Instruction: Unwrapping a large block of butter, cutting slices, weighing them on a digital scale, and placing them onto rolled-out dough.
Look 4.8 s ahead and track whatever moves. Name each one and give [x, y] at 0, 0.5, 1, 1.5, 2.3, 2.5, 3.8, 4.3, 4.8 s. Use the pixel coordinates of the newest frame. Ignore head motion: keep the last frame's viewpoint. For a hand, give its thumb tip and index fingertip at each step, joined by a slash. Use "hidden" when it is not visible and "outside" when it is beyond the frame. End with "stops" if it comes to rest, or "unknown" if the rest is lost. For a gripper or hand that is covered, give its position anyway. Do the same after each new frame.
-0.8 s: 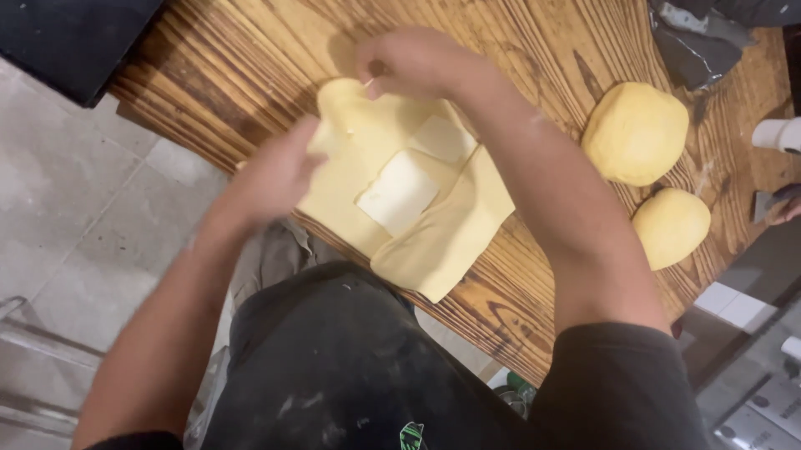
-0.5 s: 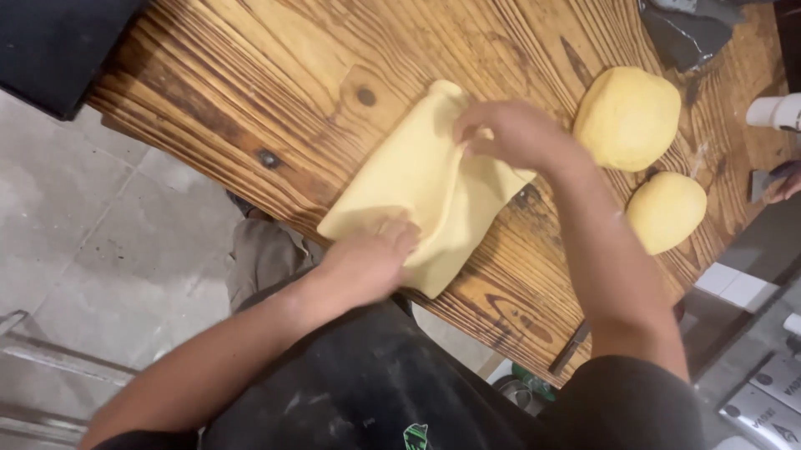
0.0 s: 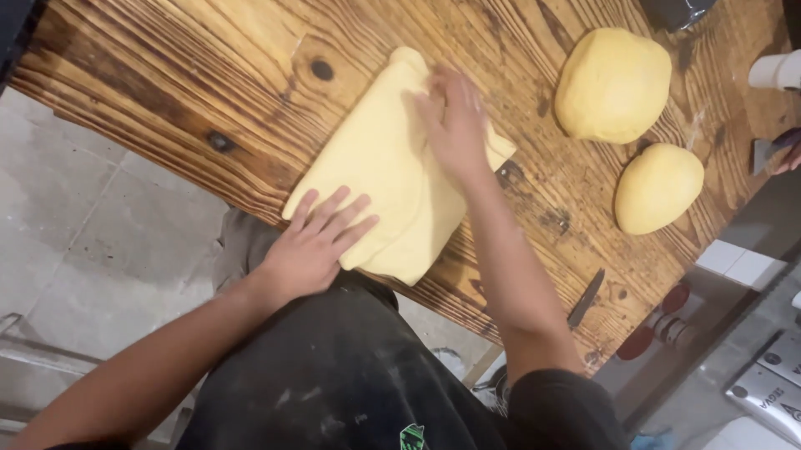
rolled-out dough sheet: [394, 172] [398, 186] [390, 198] [393, 189] [404, 166] [403, 162] [428, 105] stops
left hand: [331, 255]/[375, 220] [470, 96]/[443, 57] [461, 140]/[436, 145] [474, 119]/[499, 69] [392, 281]/[409, 237] [394, 264]/[411, 225] outside unknown
right hand: [419, 93]/[428, 83] [464, 133]/[486, 108] [453, 152]/[455, 141] [505, 138]/[519, 109] [377, 261]/[415, 213] [391, 256]/[420, 207] unknown

